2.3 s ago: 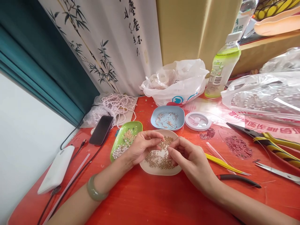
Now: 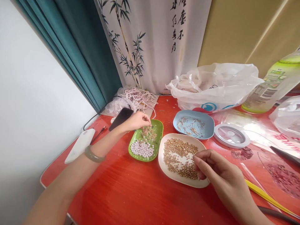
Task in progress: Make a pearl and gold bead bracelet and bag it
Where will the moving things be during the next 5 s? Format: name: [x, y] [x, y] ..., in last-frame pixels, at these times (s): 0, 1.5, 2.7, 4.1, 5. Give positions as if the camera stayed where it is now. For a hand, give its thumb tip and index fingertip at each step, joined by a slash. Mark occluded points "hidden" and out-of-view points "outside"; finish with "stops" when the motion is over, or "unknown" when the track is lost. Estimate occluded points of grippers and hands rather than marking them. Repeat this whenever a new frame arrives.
thin clear beading thread: [194, 156] [194, 157] [197, 157] [196, 153] [206, 153]
left hand: [150, 124]/[151, 126] [152, 127]/[152, 128] [190, 135]/[186, 136] [193, 143]/[191, 143] [206, 156]/[202, 159]
right hand: [196, 158]/[196, 165] [196, 159]/[197, 166] [200, 160]/[204, 168] [200, 159]/[200, 165] [213, 154]/[212, 160]

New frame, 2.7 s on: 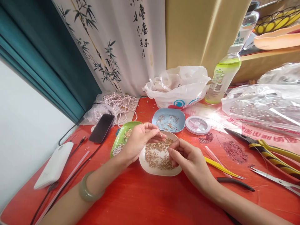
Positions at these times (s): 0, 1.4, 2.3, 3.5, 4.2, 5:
thin clear beading thread: [168, 147] [166, 144] [171, 142] [168, 141] stops
left hand: [160, 129]/[158, 131] [163, 136]/[163, 136] [170, 145]/[170, 148] [167, 144]/[169, 146] [166, 144]/[166, 149] [165, 144]/[163, 150]
right hand: [170, 150]/[173, 155] [168, 148]/[170, 153] [175, 141]/[176, 147] [172, 142]/[166, 143] [174, 143]/[168, 144] [175, 148]/[168, 143]

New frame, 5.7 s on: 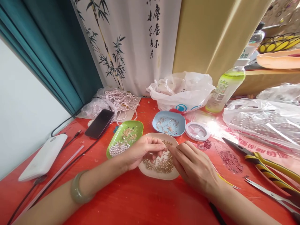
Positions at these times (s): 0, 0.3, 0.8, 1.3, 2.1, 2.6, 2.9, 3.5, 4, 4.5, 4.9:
left hand: [167, 146]/[163, 152] [166, 148]/[163, 153] [167, 150]/[164, 156] [164, 152]/[164, 153] stops
right hand: [174, 154]/[173, 160] [174, 154]/[173, 161] [172, 156]/[172, 161] [172, 155]/[174, 162] [173, 154]/[172, 158] [172, 153]/[168, 155] [171, 152]/[167, 149] [175, 152]/[169, 151] [174, 151]/[170, 152] [172, 153]/[167, 149] [173, 152]/[169, 151]

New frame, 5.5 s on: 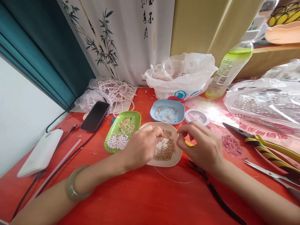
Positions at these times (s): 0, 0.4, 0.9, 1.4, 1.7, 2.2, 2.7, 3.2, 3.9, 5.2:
small black-handled pliers: [206, 178] [206, 178] [206, 178] [206, 178] [206, 178] [206, 178] [206, 178] [206, 178] [206, 178] [214, 183]
thin clear beading thread: [170, 135] [167, 138] [169, 142] [170, 142] [168, 140] [168, 138] [167, 140] [164, 142] [165, 140] [171, 145]
left hand: [157, 138]/[161, 140] [160, 139]/[162, 141] [159, 142]/[163, 145] [159, 143]/[165, 146] [160, 142]/[165, 143] [160, 140]/[164, 139] [164, 142]/[164, 142] [165, 142]/[164, 144] [162, 142]/[161, 145] [167, 145]/[165, 147]
right hand: [183, 135]/[179, 136] [172, 141]/[169, 139] [174, 143]/[172, 146] [177, 144]/[174, 148] [173, 149]/[166, 144] [176, 140]/[170, 140] [174, 141]/[168, 141] [170, 144]/[168, 143] [172, 143]/[170, 144] [211, 199]/[212, 172]

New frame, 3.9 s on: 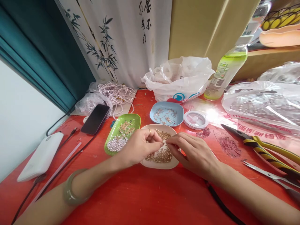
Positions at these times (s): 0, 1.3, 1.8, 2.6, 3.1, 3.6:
small black-handled pliers: [208, 184] [210, 184] [208, 188] [199, 173] [197, 164] [196, 168]
thin clear beading thread: [165, 142] [170, 147] [171, 148] [164, 138] [166, 141] [168, 144]
left hand: [162, 144]/[160, 147] [167, 147]/[164, 149] [168, 148]/[166, 149] [162, 138]/[160, 139] [165, 141]/[162, 143] [167, 145]/[166, 146]
right hand: [171, 145]/[169, 146] [211, 201]/[212, 173] [214, 195]/[205, 178] [207, 184]/[178, 170] [201, 174]/[187, 170] [202, 183]/[178, 171]

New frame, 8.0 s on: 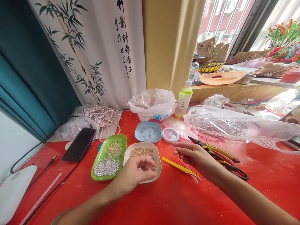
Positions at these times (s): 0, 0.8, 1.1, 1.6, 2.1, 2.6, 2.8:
yellow and black long-nose pliers: [212, 150] [212, 150] [212, 150] [214, 151] [226, 149] [231, 150] [218, 151]
thin clear beading thread: [165, 157] [187, 138] [179, 138] [211, 171] [183, 119] [183, 119] [182, 122]
left hand: [157, 174]/[155, 169] [180, 143]/[185, 149] [176, 138]/[179, 144] [213, 170]/[212, 169] [185, 119]/[182, 120] [184, 121]/[183, 119] [182, 125]/[181, 124]
right hand: [176, 148]/[173, 146] [190, 130]/[187, 131] [217, 149]/[215, 149] [216, 163]/[216, 157] [223, 156]/[225, 157] [238, 156]/[217, 151] [227, 158]/[206, 151]

